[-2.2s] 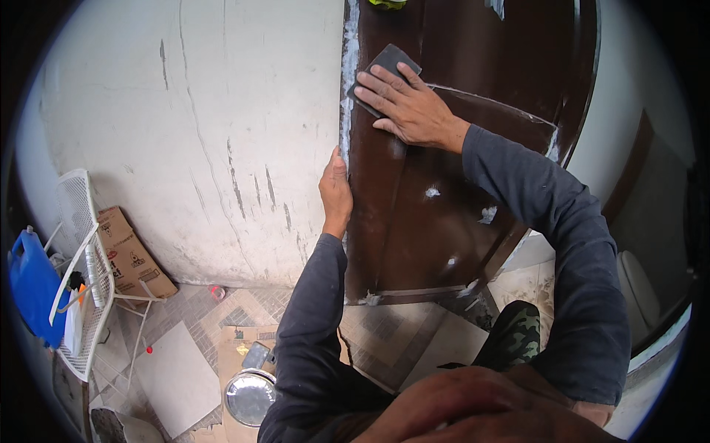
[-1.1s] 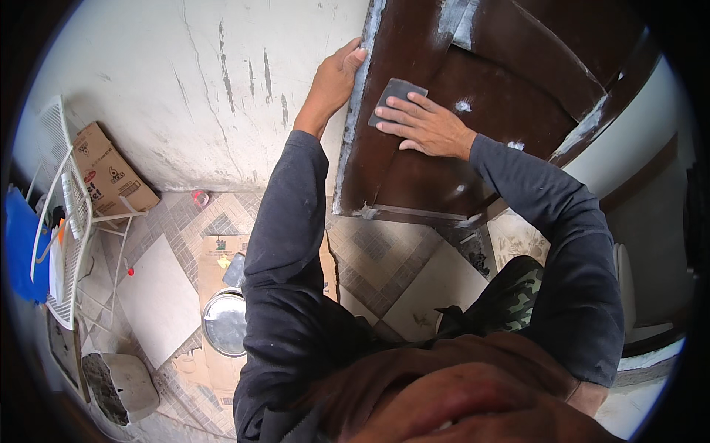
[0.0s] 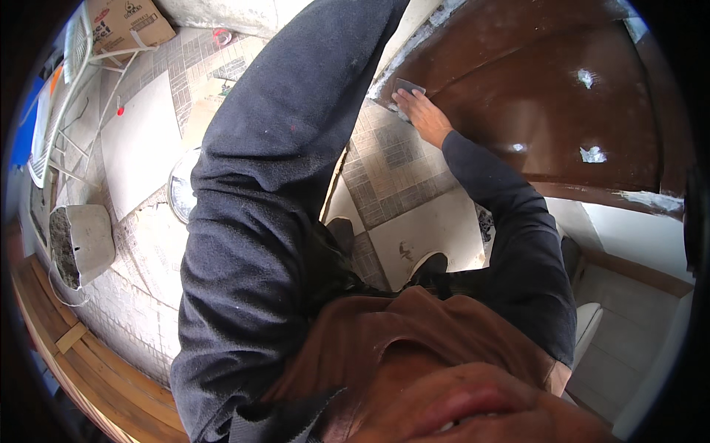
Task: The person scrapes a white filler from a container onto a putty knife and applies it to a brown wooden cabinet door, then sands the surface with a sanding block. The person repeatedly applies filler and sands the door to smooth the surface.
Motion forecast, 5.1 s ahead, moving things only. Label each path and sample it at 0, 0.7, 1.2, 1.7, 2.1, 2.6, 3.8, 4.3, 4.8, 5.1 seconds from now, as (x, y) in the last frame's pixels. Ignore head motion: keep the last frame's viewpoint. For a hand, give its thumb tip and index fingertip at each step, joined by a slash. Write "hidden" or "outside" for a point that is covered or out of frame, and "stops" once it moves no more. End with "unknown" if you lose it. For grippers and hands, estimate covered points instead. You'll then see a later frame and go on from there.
dark gray sanding block: (408, 92) (427, 65) outside hidden hidden hidden hidden hidden hidden hidden
left hand: outside outside (444, 17)/outside outside outside outside stops
right hand: (420, 104)/(403, 86) (430, 81)/(412, 61) (521, 19)/outside unknown

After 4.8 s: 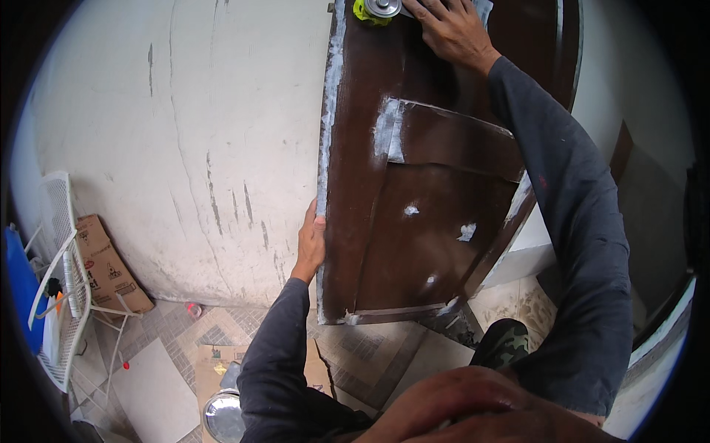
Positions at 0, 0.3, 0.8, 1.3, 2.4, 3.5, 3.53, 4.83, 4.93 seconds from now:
dark gray sanding block: (424, 7) (424, 12) (423, 14) (412, 49) (405, 48) (422, 211) (425, 209) outside (322, 3)
left hand: (320, 216)/(317, 199) (321, 217)/(318, 200) (321, 218)/(318, 200) (322, 217)/(317, 201) (322, 217)/(317, 201) (320, 245)/(305, 232) (320, 250)/(303, 238) outside/(315, 11) outside/(315, 22)
right hand: (427, 35)/(408, 7) (427, 42)/(401, 18) (431, 36)/(409, 9) (429, 47)/(402, 24) (405, 60)/(382, 41) (421, 197)/(410, 174) (426, 193)/(415, 170) outside outside

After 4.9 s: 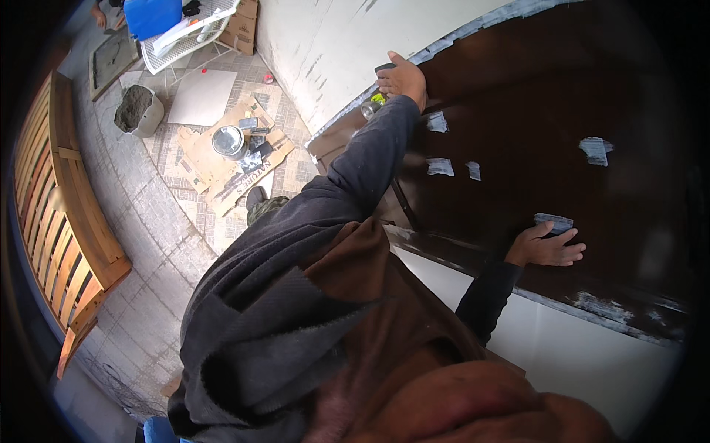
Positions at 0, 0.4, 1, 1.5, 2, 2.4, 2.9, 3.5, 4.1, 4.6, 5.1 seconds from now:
dark gray sanding block: (388, 71) (375, 76) (396, 79) (386, 82) (384, 81) (400, 75) (394, 80) (401, 78) (411, 72) (450, 55) (467, 58)
left hand: (398, 52)/(382, 73) (382, 58)/(370, 80) (394, 65)/(377, 80) (387, 67)/(373, 82) (392, 69)/(373, 79) (409, 62)/(389, 76) (395, 67)/(377, 79) (414, 67)/(393, 81) (427, 64)/(398, 69) (462, 88)/(438, 53) (471, 87)/(456, 53)
right hand: (552, 222)/(576, 230) (554, 226)/(578, 234) (553, 230)/(580, 241) (553, 230)/(579, 241) (553, 231)/(579, 242) (553, 232)/(578, 243) (553, 232)/(578, 243) (553, 230)/(578, 241) (552, 228)/(572, 236) (549, 232)/(561, 230) (549, 233)/(554, 224)

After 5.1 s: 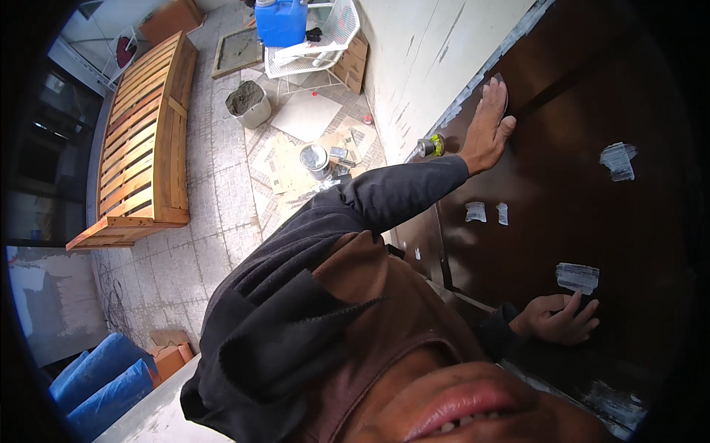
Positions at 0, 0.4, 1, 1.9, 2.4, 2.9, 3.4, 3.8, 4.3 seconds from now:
dark gray sanding block: (499, 93) (391, 194) (336, 193) (309, 163) (318, 158) (318, 158) hidden hidden hidden
left hand: (506, 125)/(496, 94) (381, 175)/(383, 183) (271, 227)/(268, 229) (292, 303)/(295, 308) (288, 299)/(295, 306) (227, 267)/(235, 270) (212, 292)/(223, 294) (164, 299)/(174, 298) (130, 310)/(138, 312)
right hand: (575, 298)/(581, 286) (561, 307)/(569, 295) (347, 195)/(348, 191) (308, 155)/(308, 152) (328, 155)/(334, 150) (271, 166)/(274, 165) (243, 186)/(252, 184) (182, 221)/(189, 217) (111, 268)/(114, 265)

